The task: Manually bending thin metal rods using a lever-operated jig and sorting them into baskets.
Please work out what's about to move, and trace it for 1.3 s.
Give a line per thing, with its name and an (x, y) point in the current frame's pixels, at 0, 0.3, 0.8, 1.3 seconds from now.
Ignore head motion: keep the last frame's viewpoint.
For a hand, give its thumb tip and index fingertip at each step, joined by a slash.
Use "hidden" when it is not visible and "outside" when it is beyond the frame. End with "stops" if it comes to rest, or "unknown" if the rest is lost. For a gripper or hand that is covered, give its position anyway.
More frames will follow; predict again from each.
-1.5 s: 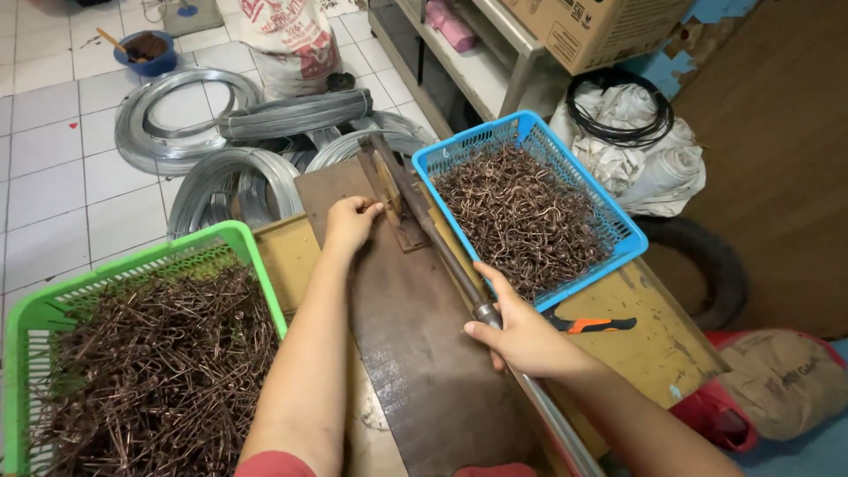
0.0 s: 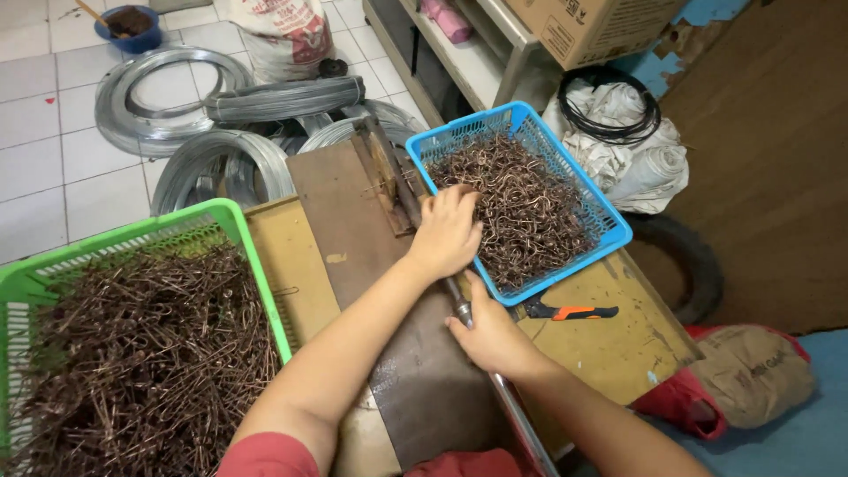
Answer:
right hand: (448, 319)/(465, 271) (442, 323)/(471, 261) (451, 320)/(472, 249) (458, 319)/(469, 256)

